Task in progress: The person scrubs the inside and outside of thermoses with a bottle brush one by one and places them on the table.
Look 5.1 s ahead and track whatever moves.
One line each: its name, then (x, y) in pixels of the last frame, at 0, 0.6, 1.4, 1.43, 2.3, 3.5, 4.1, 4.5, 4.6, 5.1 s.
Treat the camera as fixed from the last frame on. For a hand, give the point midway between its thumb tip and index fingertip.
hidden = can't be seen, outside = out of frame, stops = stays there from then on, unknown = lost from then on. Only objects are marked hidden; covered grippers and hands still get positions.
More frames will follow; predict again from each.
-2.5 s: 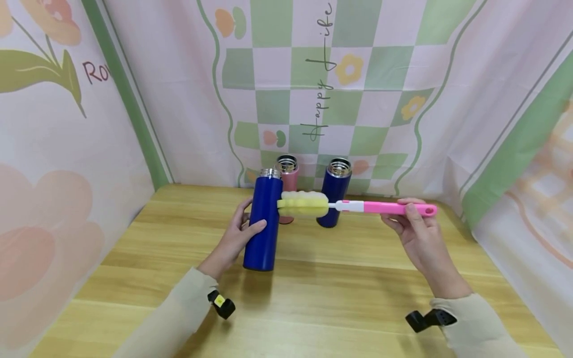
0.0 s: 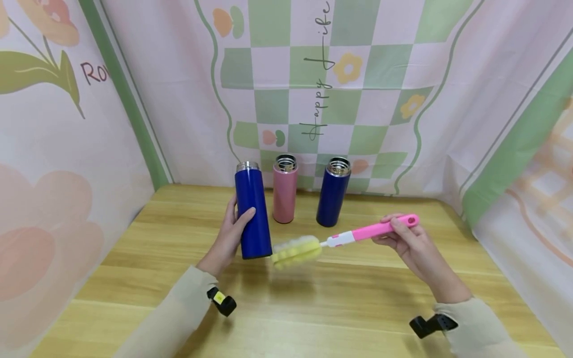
blue thermos: (253, 211) (258, 218) (264, 222) (263, 222) (265, 217) (253, 205) stops
pink bottle brush with yellow sponge head: (346, 238) (346, 220) (356, 200) (356, 200) (355, 201) (344, 241) (325, 240) (315, 243) (314, 243) (327, 239)
left hand: (258, 198) (266, 204) (270, 206) (270, 206) (266, 202) (250, 193) stops
right hand: (400, 223) (402, 210) (413, 202) (413, 202) (410, 203) (397, 223) (378, 222) (366, 225) (364, 227) (376, 224)

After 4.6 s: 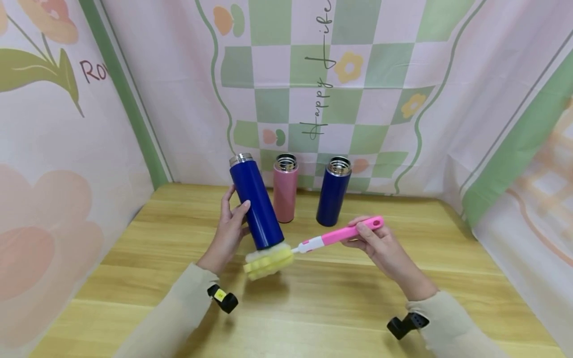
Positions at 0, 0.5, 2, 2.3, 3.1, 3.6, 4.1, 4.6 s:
blue thermos: (256, 203) (253, 204) (259, 204) (257, 205) (255, 202) (249, 192) (242, 189) (234, 189)
pink bottle brush with yellow sponge head: (314, 243) (328, 238) (319, 242) (324, 240) (323, 244) (327, 243) (331, 241) (331, 239)
right hand: (364, 227) (377, 224) (368, 226) (371, 226) (370, 230) (374, 229) stops

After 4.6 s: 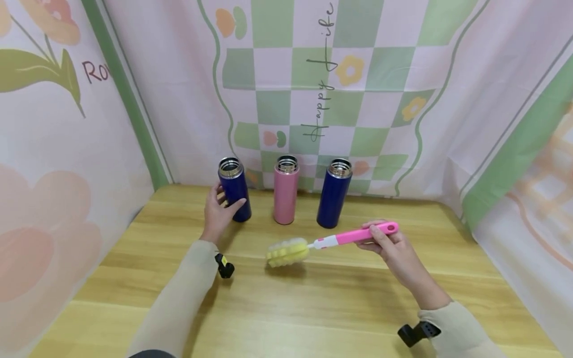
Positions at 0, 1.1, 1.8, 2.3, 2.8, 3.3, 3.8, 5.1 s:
pink thermos: (286, 190) (286, 190) (286, 190) (286, 190) (285, 193) (281, 200) (274, 209) (279, 225)
pink bottle brush with yellow sponge head: (332, 241) (342, 238) (357, 231) (361, 231) (366, 229) (370, 226) (377, 223) (387, 217)
left hand: (247, 190) (245, 184) (283, 187) (297, 186) (296, 188) (292, 194) (287, 205) (286, 227)
right hand: (377, 229) (387, 225) (402, 224) (407, 222) (416, 220) (422, 216) (432, 214) (446, 210)

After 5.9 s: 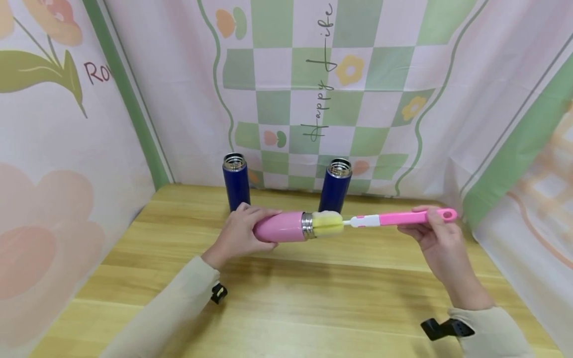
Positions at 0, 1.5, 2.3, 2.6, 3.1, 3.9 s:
pink thermos: (284, 228) (283, 228) (296, 227) (295, 227) (290, 227) (283, 227)
pink bottle brush with yellow sponge head: (375, 220) (348, 223) (332, 227) (329, 227) (327, 224) (350, 219)
left hand: (291, 228) (290, 230) (304, 230) (303, 229) (297, 229) (291, 228)
right hand: (430, 213) (401, 216) (368, 220) (366, 220) (380, 214) (405, 207)

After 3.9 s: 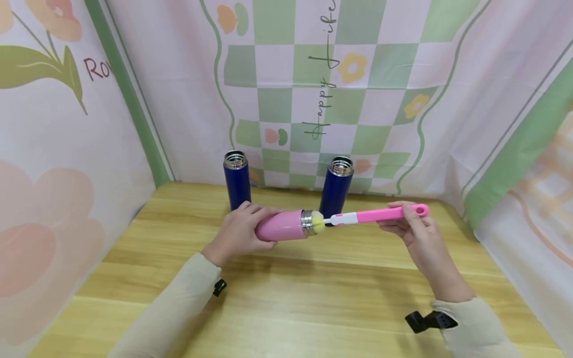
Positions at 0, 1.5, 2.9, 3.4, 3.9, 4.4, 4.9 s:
pink bottle brush with yellow sponge head: (352, 218) (350, 221) (330, 222) (335, 222) (348, 221) (363, 220) (371, 218)
right hand: (407, 206) (404, 209) (367, 214) (386, 213) (400, 209) (416, 208) (426, 205)

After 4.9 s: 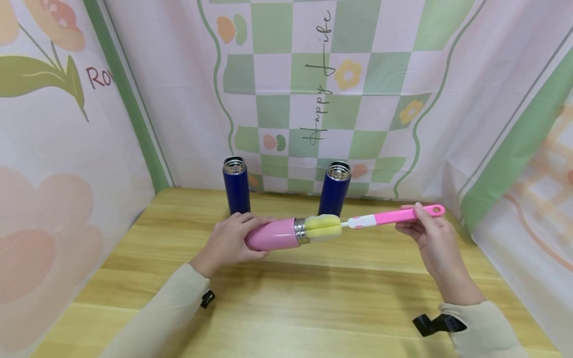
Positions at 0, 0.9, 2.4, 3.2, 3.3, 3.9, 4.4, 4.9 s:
pink bottle brush with yellow sponge head: (368, 221) (374, 225) (379, 215) (375, 230) (375, 230) (375, 216) stops

